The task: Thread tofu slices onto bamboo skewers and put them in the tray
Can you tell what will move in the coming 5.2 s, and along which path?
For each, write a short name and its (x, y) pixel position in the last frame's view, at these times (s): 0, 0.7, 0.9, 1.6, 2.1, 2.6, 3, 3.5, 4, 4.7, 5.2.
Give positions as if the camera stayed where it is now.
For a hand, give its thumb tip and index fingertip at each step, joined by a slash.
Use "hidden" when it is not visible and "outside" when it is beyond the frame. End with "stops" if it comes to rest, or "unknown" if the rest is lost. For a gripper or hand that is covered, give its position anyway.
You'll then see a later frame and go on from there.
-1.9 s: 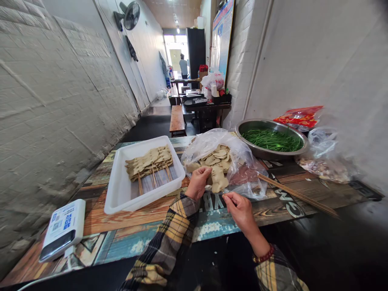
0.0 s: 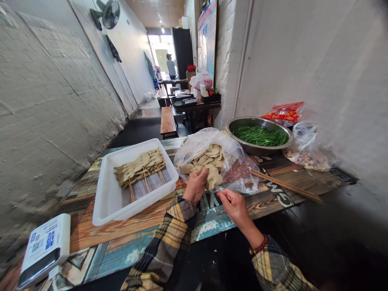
bamboo skewer with tofu slices: (213, 180) (217, 180) (227, 175) (229, 174) (228, 175) (223, 177) (211, 183) stops
left hand: (211, 168)/(212, 173) (208, 167)/(210, 170) (197, 163)/(200, 165) (193, 167)/(196, 162) (197, 167)/(197, 163) (202, 166)/(200, 165) (199, 167)/(197, 166) (198, 166)/(196, 165) (199, 166)/(197, 166) (198, 166)/(196, 168) (196, 167)/(194, 167)
right hand: (220, 193)/(217, 199) (222, 191)/(218, 193) (230, 189)/(226, 188) (232, 189)/(228, 189) (231, 189)/(227, 189) (228, 190)/(223, 191) (221, 197)/(216, 199) stops

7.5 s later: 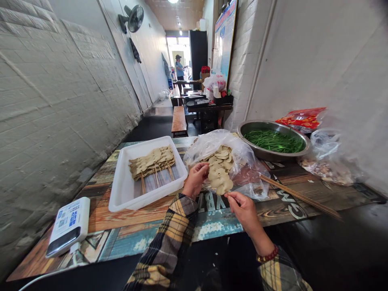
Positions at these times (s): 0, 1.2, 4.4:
right hand: (228, 197)/(224, 197) (227, 197)/(223, 198) (197, 168)/(193, 168)

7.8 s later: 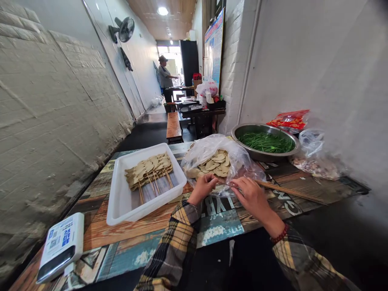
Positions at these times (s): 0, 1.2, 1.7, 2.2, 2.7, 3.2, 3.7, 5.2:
thin bamboo skewer: (233, 187) (232, 201) (234, 204) (234, 200) (233, 200) (237, 204) (236, 203) (235, 201)
beige tofu slice: hidden (209, 167) (212, 169) (213, 173) (218, 179) (216, 179) (219, 179) (215, 173)
left hand: (219, 179)/(216, 185) (209, 167)/(207, 170) (210, 167)/(205, 170) (213, 174)/(208, 172) (218, 177)/(214, 175) (223, 182)/(220, 174) (219, 177)/(219, 176) (213, 174)/(210, 174)
right hand: (233, 189)/(229, 186) (225, 182)/(222, 185) (225, 182)/(221, 185) (228, 181)/(223, 183) (223, 181)/(222, 177) (226, 178)/(223, 186) (223, 181)/(220, 178) (226, 179)/(224, 180)

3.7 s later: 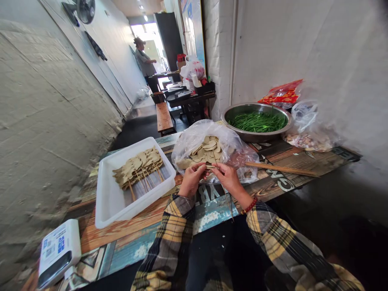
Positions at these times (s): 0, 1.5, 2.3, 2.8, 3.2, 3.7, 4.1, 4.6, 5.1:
thin bamboo skewer: (228, 188) (227, 187) (232, 204) (243, 182) (236, 186) (229, 223) (228, 216) (225, 197) (225, 195)
beige tofu slice: (209, 167) (203, 163) stops
left hand: (208, 166)/(208, 165) (201, 163)/(198, 164) (204, 166)/(201, 163) stops
right hand: (213, 169)/(211, 166) (216, 167)/(215, 168) (220, 182)/(214, 182) (239, 169)/(235, 172) (239, 185)/(232, 178) (229, 212)/(215, 213) (218, 200)/(212, 187) (215, 182)/(209, 178) (216, 183)/(209, 177)

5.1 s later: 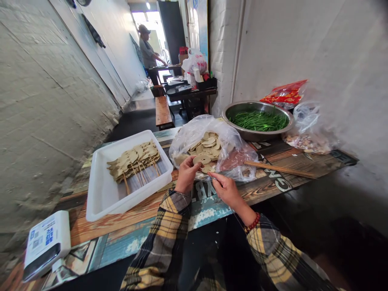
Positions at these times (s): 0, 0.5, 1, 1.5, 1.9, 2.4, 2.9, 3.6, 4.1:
thin bamboo skewer: (222, 192) (221, 191) (221, 189) (219, 182) (214, 179) stops
left hand: (202, 163)/(201, 160) (203, 163)/(202, 161) (205, 163)/(203, 162) (206, 165)/(202, 160) (203, 162)/(200, 166) (200, 163)/(199, 166) (201, 163)/(199, 168) (203, 163)/(204, 168) (205, 163)/(204, 170)
right hand: (214, 180)/(206, 173) (214, 179)/(206, 173) (214, 178)/(207, 173) (214, 177)/(207, 171) (213, 178)/(207, 173) (213, 180)/(207, 175) (212, 180)/(207, 174) (213, 179)/(209, 176) (212, 176)/(211, 180)

